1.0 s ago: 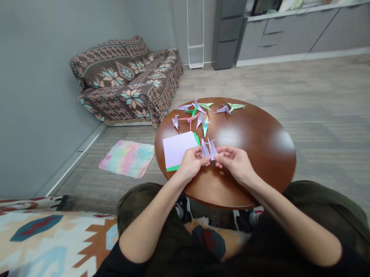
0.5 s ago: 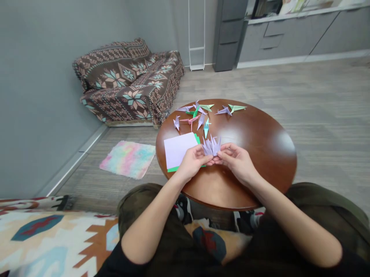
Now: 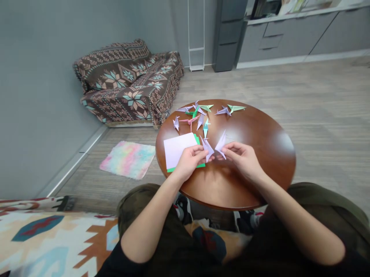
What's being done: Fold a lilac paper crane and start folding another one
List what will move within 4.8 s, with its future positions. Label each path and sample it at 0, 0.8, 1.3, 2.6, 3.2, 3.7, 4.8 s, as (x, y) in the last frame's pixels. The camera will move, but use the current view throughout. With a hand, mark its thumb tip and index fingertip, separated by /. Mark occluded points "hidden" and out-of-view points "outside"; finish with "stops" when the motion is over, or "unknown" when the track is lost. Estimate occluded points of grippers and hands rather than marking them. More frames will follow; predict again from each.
lilac paper crane: (208, 149) (207, 151) (207, 152) (211, 163) (211, 162) (212, 152) (218, 157)
lilac paper crane: (221, 145) (214, 129) (212, 120) stops
left hand: (213, 153)/(209, 154) (213, 152)/(208, 154) (210, 150)/(207, 153) (215, 151)/(211, 156) (209, 147)/(208, 150) (217, 157)/(210, 155) (220, 164)/(220, 164)
right hand: (221, 150)/(222, 152) (212, 129)/(216, 127) (215, 125)/(215, 125) (212, 164)/(215, 166) (213, 163)/(216, 166) (216, 157)/(214, 158) (221, 157)/(221, 156)

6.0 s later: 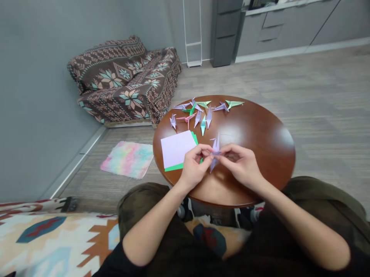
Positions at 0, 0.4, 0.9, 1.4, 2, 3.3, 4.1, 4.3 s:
lilac paper crane: (215, 152) (214, 156) (215, 157) (216, 158) (217, 153) (215, 161) stops
left hand: (216, 156)/(215, 154) (212, 157)/(213, 157) (216, 154)/(214, 156) (219, 156)/(214, 153) (212, 148)/(215, 149) (214, 160)/(218, 157) (214, 160)/(218, 163) (216, 162)/(223, 163)

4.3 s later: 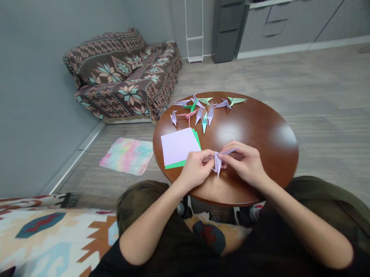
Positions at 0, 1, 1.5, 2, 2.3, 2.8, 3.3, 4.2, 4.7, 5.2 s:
lilac paper crane: (218, 162) (219, 167) (229, 169) (219, 152) (218, 150) (220, 149) (217, 149) (218, 149) (221, 150) (218, 152)
left hand: (218, 160)/(225, 161) (214, 163)/(220, 168) (223, 164)/(220, 164) (223, 157)/(217, 153) (219, 152)/(217, 149) (221, 157)/(219, 153) (216, 155)/(218, 154) (215, 154)/(220, 153) (215, 153)/(218, 154) (218, 154)/(215, 158)
right hand: (219, 157)/(220, 159) (218, 165)/(220, 158) (222, 167)/(221, 166) (224, 147)/(226, 154) (223, 154)/(223, 151) (225, 157)/(225, 155) (221, 157)/(222, 154) (226, 153)/(220, 156) (225, 153)/(220, 156) (217, 156)/(219, 158)

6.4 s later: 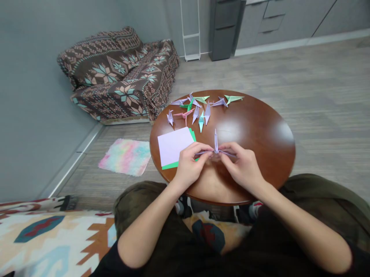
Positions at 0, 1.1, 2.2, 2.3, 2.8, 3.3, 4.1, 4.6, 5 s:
lilac paper crane: (216, 148) (216, 149) (213, 155) (213, 157) (218, 152) (212, 153) (217, 153) stops
left hand: (211, 153)/(214, 153) (212, 153)/(215, 153) (213, 159)/(215, 162) (214, 161)/(215, 164) (216, 159)/(217, 158) (210, 151)/(211, 152) (219, 160)/(216, 148) (218, 160)/(218, 152) (221, 161)/(218, 156)
right hand: (221, 154)/(217, 152) (223, 154)/(216, 156) (215, 161)/(212, 163) (216, 163)/(213, 165) (223, 158)/(220, 161) (230, 145)/(226, 155) (219, 150)/(219, 151) (215, 153)/(218, 154) (215, 152)/(220, 157)

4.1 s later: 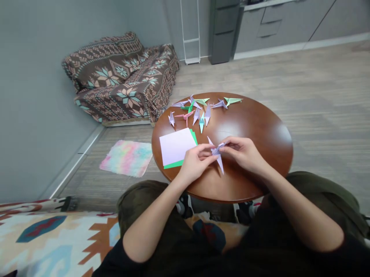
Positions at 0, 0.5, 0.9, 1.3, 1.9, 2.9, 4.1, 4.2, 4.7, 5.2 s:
left hand: (219, 159)/(217, 148) (218, 159)/(218, 152) (221, 160)/(218, 155) (209, 153)/(213, 149) (213, 147)/(212, 149) (215, 155)/(215, 151) (215, 158)/(218, 151) (210, 154)/(212, 151) (206, 154)/(211, 154) (206, 152)/(211, 151)
right hand: (219, 149)/(219, 150) (216, 152)/(218, 153) (215, 151)/(220, 156) (210, 152)/(216, 160) (208, 157)/(210, 164) (220, 143)/(222, 151) (216, 148)/(216, 151) (217, 149)/(216, 152) (219, 148)/(213, 145) (218, 151)/(219, 152)

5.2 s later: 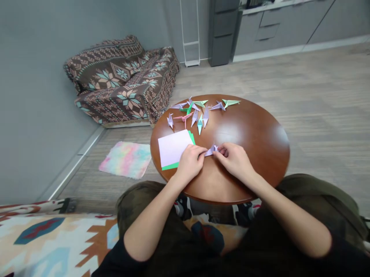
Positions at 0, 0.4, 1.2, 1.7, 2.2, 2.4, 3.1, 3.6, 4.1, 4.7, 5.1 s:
lilac paper crane: (212, 151) (211, 136) (215, 120) stops
stack of lilac and green paper: (177, 149) (177, 149) (189, 154) (199, 158) (203, 160) (206, 161) (215, 163) (213, 164) (211, 162) (186, 149) (176, 144)
lilac paper sheet: (176, 148) (176, 148) (187, 151) (197, 157) (202, 159) (207, 160) (216, 162) (216, 163) (223, 156) stops
left hand: (204, 153)/(209, 153) (202, 150)/(207, 150) (207, 163)/(204, 156) (218, 174)/(208, 151) (217, 171)/(204, 148) (224, 177)/(213, 150) (227, 183)/(222, 154) (228, 182)/(221, 157) (224, 178)/(213, 145) (197, 159)/(186, 143) (189, 146)/(185, 138)
right hand: (216, 153)/(217, 154) (217, 137)/(215, 141) (218, 151)/(217, 151) (220, 144)/(221, 146) (230, 140)/(230, 143) (231, 141)/(229, 144) (224, 147)/(226, 146) (225, 146)/(225, 146) (238, 139)/(235, 139) (238, 142)/(236, 144) (237, 143)/(239, 147)

